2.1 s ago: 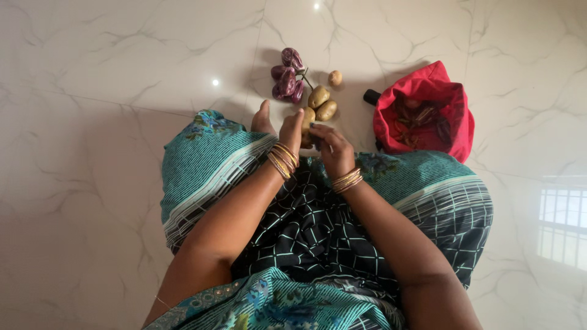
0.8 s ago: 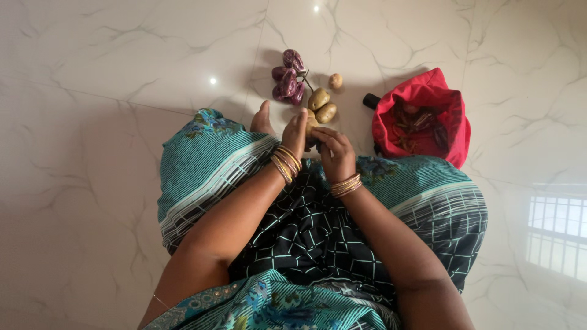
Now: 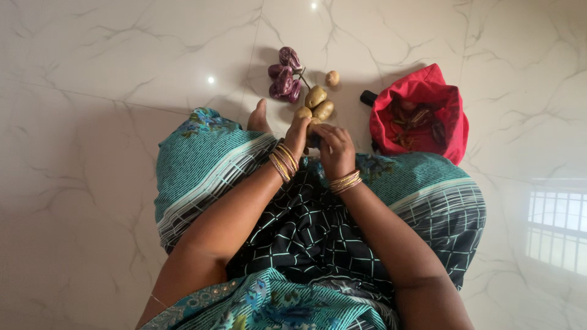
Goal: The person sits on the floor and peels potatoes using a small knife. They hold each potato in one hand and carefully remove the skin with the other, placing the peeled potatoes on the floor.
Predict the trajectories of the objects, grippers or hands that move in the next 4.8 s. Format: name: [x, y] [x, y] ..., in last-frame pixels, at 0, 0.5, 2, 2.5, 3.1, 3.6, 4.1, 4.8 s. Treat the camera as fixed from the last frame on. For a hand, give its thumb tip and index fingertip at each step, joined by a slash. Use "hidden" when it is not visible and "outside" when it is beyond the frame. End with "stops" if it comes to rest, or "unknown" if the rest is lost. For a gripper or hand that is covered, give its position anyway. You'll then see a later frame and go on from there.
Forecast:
large yellow-brown potato: [312, 128] [310, 127] [313, 140] [299, 119] [316, 117] [330, 115] [335, 128] [335, 128]
small dark blue cloth: [316, 141] [319, 138] [326, 141] [319, 137] [438, 102] [526, 101] [459, 98] [413, 110]
left hand: [306, 117]/[311, 116] [303, 109]/[309, 110] [304, 109]/[323, 123] [293, 100]/[295, 110] [333, 134]/[333, 110] [360, 125]/[348, 111] [354, 145]/[336, 151] [356, 140]/[346, 135]
right hand: [324, 140]/[317, 128] [323, 138]/[319, 126] [331, 138]/[325, 127] [324, 139]/[320, 127] [450, 105]/[451, 88] [532, 109]/[547, 92] [464, 90]/[462, 85] [411, 95]/[420, 93]

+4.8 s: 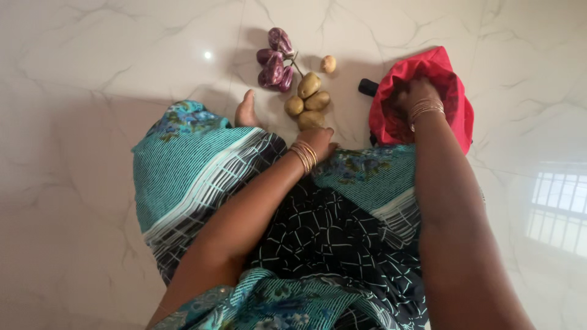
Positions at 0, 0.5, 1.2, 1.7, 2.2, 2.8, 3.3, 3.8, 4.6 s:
small dark blue cloth: [397, 112] [360, 123] [299, 165] [321, 148] hidden hidden hidden hidden [335, 167]
round pinkish-tan onion: hidden [342, 126] [325, 133] [313, 137] [360, 151] [301, 120] [285, 109] [287, 119] [318, 146]
left hand: [339, 144]/[329, 137] [300, 134]/[307, 137] [301, 127]/[310, 135] [302, 121]/[309, 119] [356, 130]/[367, 144] [296, 109]/[300, 111] [279, 97]/[285, 96] [278, 108]/[287, 108] [315, 132]/[318, 131]
right hand: [401, 90]/[411, 87] [342, 136]/[349, 116] [306, 156]/[294, 151] [325, 146]/[322, 137] [344, 141]/[347, 132] [326, 148]/[324, 141] [324, 162]/[320, 158] [341, 171]/[340, 169] [327, 162]/[321, 155]

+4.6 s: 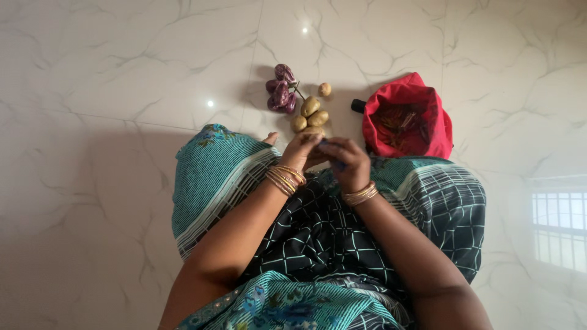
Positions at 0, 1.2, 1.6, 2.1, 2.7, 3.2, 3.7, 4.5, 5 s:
small dark blue cloth: [336, 159] [331, 148] [329, 147] [332, 146] [334, 144] [329, 147] [331, 146] [339, 146] [338, 146]
round pinkish-tan onion: [318, 149] [310, 135] [311, 131] [314, 134] [314, 141] [313, 141] [313, 141] [321, 148] [319, 147]
left hand: [316, 135]/[318, 137] [315, 135]/[309, 127] [315, 132]/[312, 120] [315, 132]/[312, 126] [320, 140]/[320, 134] [309, 129]/[308, 128] [313, 130]/[314, 128] [323, 138]/[322, 136] [319, 137]/[319, 133]
right hand: [328, 157]/[322, 148] [326, 146]/[327, 137] [325, 148]/[328, 141] [328, 146]/[331, 139] [331, 143]/[332, 136] [325, 147]/[323, 140] [327, 146]/[326, 138] [333, 141]/[331, 135] [331, 141]/[329, 135]

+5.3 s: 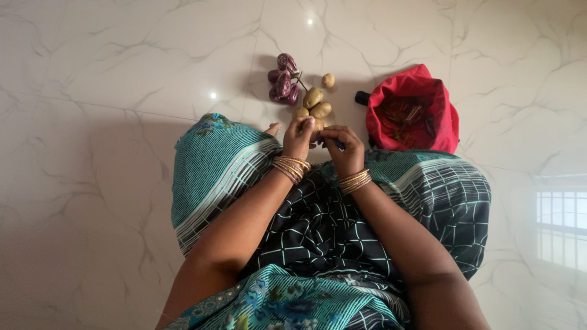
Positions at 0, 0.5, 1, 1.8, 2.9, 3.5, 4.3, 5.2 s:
small dark blue cloth: [333, 143] [334, 141] [334, 139] [340, 136] [343, 136] [350, 132] [339, 140] [340, 137]
round pinkish-tan onion: [314, 129] [313, 127] [313, 125] [318, 128] [322, 133] [329, 133] [317, 130] [315, 128]
left hand: [312, 121]/[314, 122] [312, 118]/[312, 116] [316, 118]/[314, 115] [321, 124]/[316, 116] [321, 125]/[318, 122] [326, 131]/[326, 122] [323, 126]/[320, 114] [327, 133]/[322, 116]
right hand: [330, 140]/[326, 133] [330, 137]/[327, 132] [329, 138]/[327, 130] [334, 133]/[332, 126] [338, 131]/[337, 125] [344, 126]/[344, 121] [333, 135]/[331, 128] [335, 133]/[333, 126]

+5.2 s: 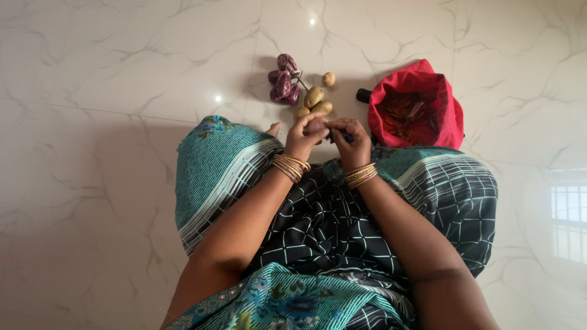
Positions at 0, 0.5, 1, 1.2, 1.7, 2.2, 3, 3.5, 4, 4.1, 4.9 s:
small dark blue cloth: [340, 136] [342, 135] [340, 136] [350, 129] [345, 132] [343, 134] [341, 137] [345, 135] [343, 136] [347, 132] [335, 136]
round pinkish-tan onion: [316, 127] [318, 130] [322, 132] [333, 134] [327, 132] [322, 128] [320, 124] [325, 127] [323, 130] [330, 139] [316, 125]
left hand: [328, 132]/[323, 116] [330, 137]/[324, 118] [330, 138]/[325, 119] [338, 146]/[335, 123] [337, 143]/[329, 118] [331, 136]/[326, 115] [323, 124]/[323, 108] [325, 129]/[326, 118] [327, 132]/[325, 122] [333, 139]/[333, 128] [323, 125]/[322, 115]
right hand: [335, 132]/[334, 125] [336, 131]/[335, 125] [335, 133]/[334, 126] [344, 123]/[342, 119] [341, 127]/[340, 121] [339, 128]/[338, 123] [338, 128]/[337, 124] [342, 127]/[340, 122] [340, 126]/[337, 122] [341, 126]/[338, 123] [335, 131]/[333, 122]

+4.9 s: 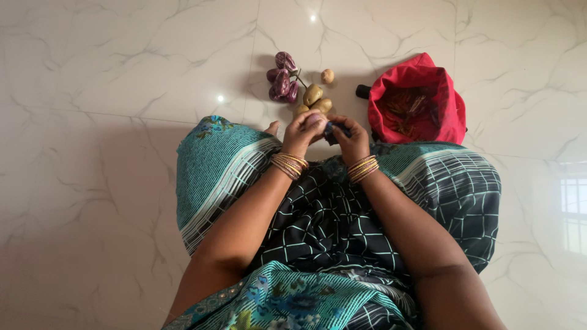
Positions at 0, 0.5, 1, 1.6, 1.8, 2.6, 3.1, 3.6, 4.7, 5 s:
round pinkish-tan onion: [316, 123] [319, 126] [318, 125] [328, 130] [324, 127] [322, 130] [322, 130] [327, 134] [328, 139] [317, 128]
left hand: [322, 122]/[321, 112] [321, 123]/[318, 117] [319, 124]/[314, 116] [328, 129]/[327, 119] [324, 123]/[322, 115] [323, 126]/[324, 122] [327, 129]/[326, 122] [322, 122]/[326, 128] [325, 125]/[329, 133] [311, 118]/[316, 122]

